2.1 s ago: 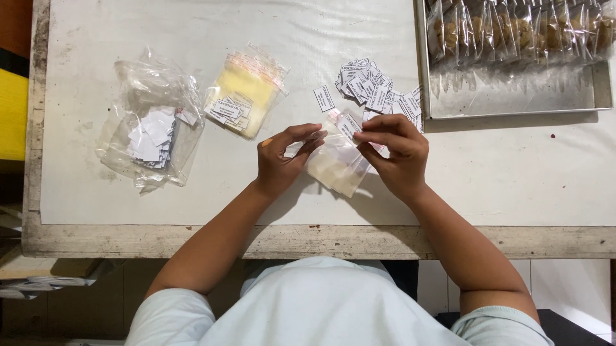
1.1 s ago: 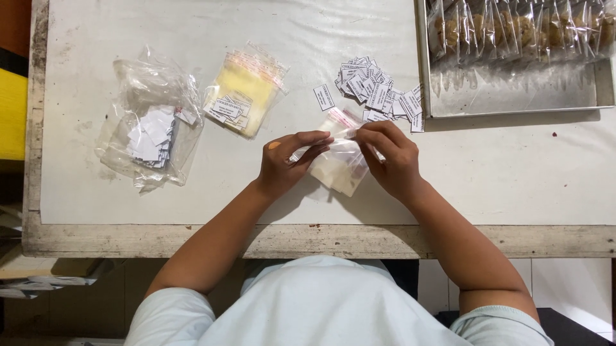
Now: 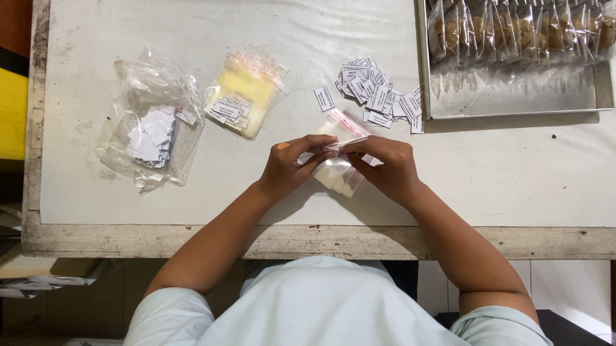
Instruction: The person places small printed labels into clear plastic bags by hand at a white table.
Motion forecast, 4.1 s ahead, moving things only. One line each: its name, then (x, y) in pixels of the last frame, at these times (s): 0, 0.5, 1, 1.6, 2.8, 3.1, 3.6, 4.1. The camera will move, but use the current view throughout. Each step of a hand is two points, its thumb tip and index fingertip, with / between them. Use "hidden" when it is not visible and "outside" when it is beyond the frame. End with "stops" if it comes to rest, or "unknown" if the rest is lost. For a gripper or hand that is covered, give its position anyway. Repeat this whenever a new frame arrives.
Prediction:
clear plastic bag: (335, 161) (337, 161) (343, 160) (343, 158) (348, 152) (346, 153) stops
small printed label: (345, 144) (334, 156) (327, 153) (325, 153) (336, 142) (330, 140) (324, 138) (321, 140)
left hand: (330, 153)/(336, 140) (332, 151)/(331, 135) (326, 143)/(320, 129) (325, 141)/(306, 110) (322, 142)/(329, 124) (332, 152)/(333, 123) stops
right hand: (349, 155)/(342, 149) (346, 157)/(342, 147) (342, 153)/(345, 134) (336, 158)/(333, 147) (349, 144)/(345, 138) (343, 151)/(336, 139) (340, 154)/(333, 134) (337, 158)/(330, 133)

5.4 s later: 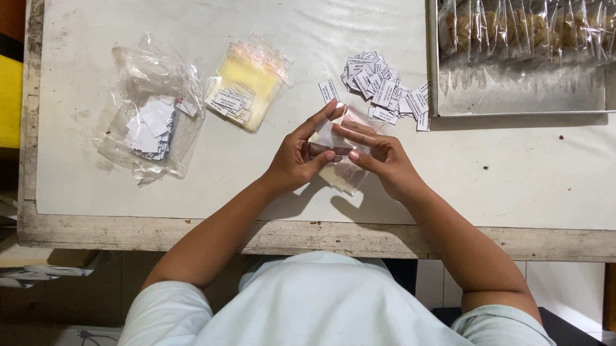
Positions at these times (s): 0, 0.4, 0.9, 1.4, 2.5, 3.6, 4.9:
small printed label: (325, 135) (331, 127) (332, 119) (329, 120) (325, 120) (323, 127) (327, 133)
left hand: (334, 154)/(334, 102) (323, 138)/(309, 87) (328, 138)/(336, 114) (323, 129)/(328, 146) (330, 131)/(328, 116) (325, 132)/(325, 107) (329, 139)/(331, 113)
right hand: (346, 158)/(334, 128) (346, 158)/(341, 122) (342, 158)/(342, 115) (340, 159)/(339, 119) (348, 151)/(342, 123) (346, 152)/(339, 130) (350, 145)/(342, 130)

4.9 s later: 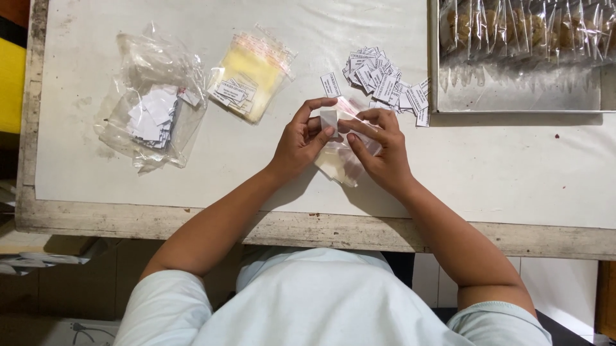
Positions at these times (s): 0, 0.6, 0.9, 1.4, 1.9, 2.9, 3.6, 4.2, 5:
small printed label: (328, 122) (327, 122) (324, 119) (321, 119) (318, 119) (315, 120) (316, 119) (324, 118) (329, 123)
left hand: (331, 129)/(333, 103) (330, 131)/(329, 94) (326, 126)/(324, 91) (324, 125)/(324, 93) (321, 124)/(322, 95) (319, 123)/(322, 95) (321, 122)/(326, 97) (329, 127)/(316, 87) (336, 136)/(342, 101)

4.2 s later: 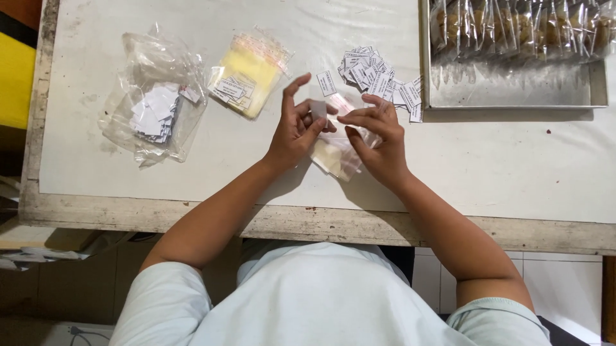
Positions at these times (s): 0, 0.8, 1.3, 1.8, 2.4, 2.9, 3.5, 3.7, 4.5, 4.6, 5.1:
small printed label: (319, 111) (323, 116) (325, 117) (325, 119) (321, 120) (315, 114) (316, 120) (318, 119) (323, 145) stops
left hand: (323, 120)/(310, 81) (329, 127)/(334, 93) (332, 134)/(335, 94) (330, 137)/(335, 93) (331, 133)/(335, 94) (325, 121)/(298, 68) (316, 114)/(330, 108) (301, 118)/(324, 93) (325, 128)/(327, 113) stops
right hand: (348, 128)/(340, 121) (341, 131)/(339, 124) (342, 128)/(341, 123) (343, 127)/(342, 122) (339, 131)/(338, 127) (346, 121)/(350, 115) (373, 118)/(358, 103) (365, 110)/(384, 90) (388, 94)/(383, 73) (387, 93)/(382, 77) (386, 100)/(388, 82)

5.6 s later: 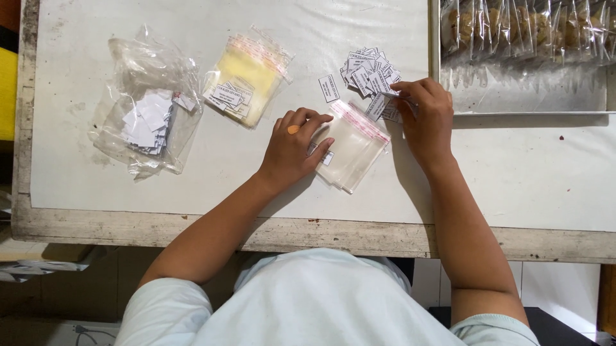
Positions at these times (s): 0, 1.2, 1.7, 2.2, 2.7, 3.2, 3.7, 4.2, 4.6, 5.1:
clear plastic bag: (349, 143) (350, 143) (338, 139) (326, 100) (324, 97) (345, 137) (339, 136) (337, 133) (338, 135) (339, 149)
small printed label: (326, 158) (329, 160) (314, 144) (320, 123) (325, 123) (328, 134) (312, 128) (312, 119) (312, 121) (313, 136)
left hand: (329, 139)/(330, 119) (333, 151)/(313, 125) (311, 117)/(310, 124) (309, 114)/(300, 91) (319, 123)/(305, 103) (320, 126)/(313, 100) (309, 115)/(317, 112) (316, 122)/(321, 105) (316, 124)/(323, 104) (332, 139)/(338, 128)
right hand: (398, 96)/(393, 86) (412, 82)/(411, 90) (399, 88)/(402, 95) (403, 92)/(404, 85) (391, 97)/(404, 81) (370, 120)/(381, 112) (363, 123)/(363, 121) (363, 124)/(358, 122) (358, 130)/(357, 132) (344, 143)/(346, 135)

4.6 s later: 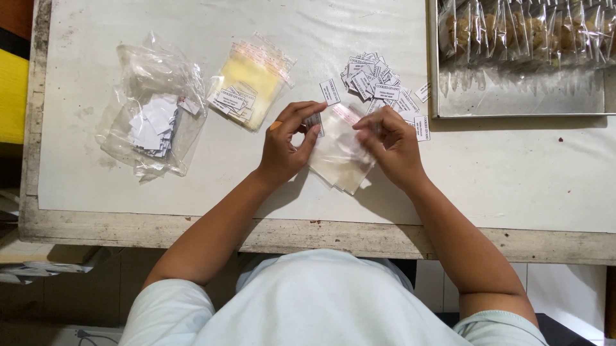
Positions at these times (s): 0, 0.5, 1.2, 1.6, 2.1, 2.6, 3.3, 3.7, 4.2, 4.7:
clear plastic bag: (339, 136) (340, 149) (341, 147) (343, 145) (353, 151) (361, 139) (362, 140) (369, 147) (367, 151) (368, 156)
small printed label: (314, 123) (315, 138) (311, 139) (312, 142) (317, 144) (332, 124) (330, 127) (337, 135) (339, 140) (337, 148)
left hand: (318, 126)/(324, 106) (334, 140)/(339, 130) (330, 139)/(338, 116) (331, 144)/(340, 116) (335, 154)/(346, 117) (332, 144)/(336, 111) (336, 151)/(338, 106) (339, 156)/(346, 115) (340, 159)/(350, 124) (340, 159)/(350, 124)
right hand: (358, 131)/(357, 133) (345, 144)/(347, 136) (358, 129)/(357, 129) (364, 132)/(348, 125) (356, 152)/(350, 140) (356, 144)/(345, 130) (356, 142)/(346, 129) (348, 147)/(348, 136) (344, 151)/(347, 141) (343, 154)/(347, 149)

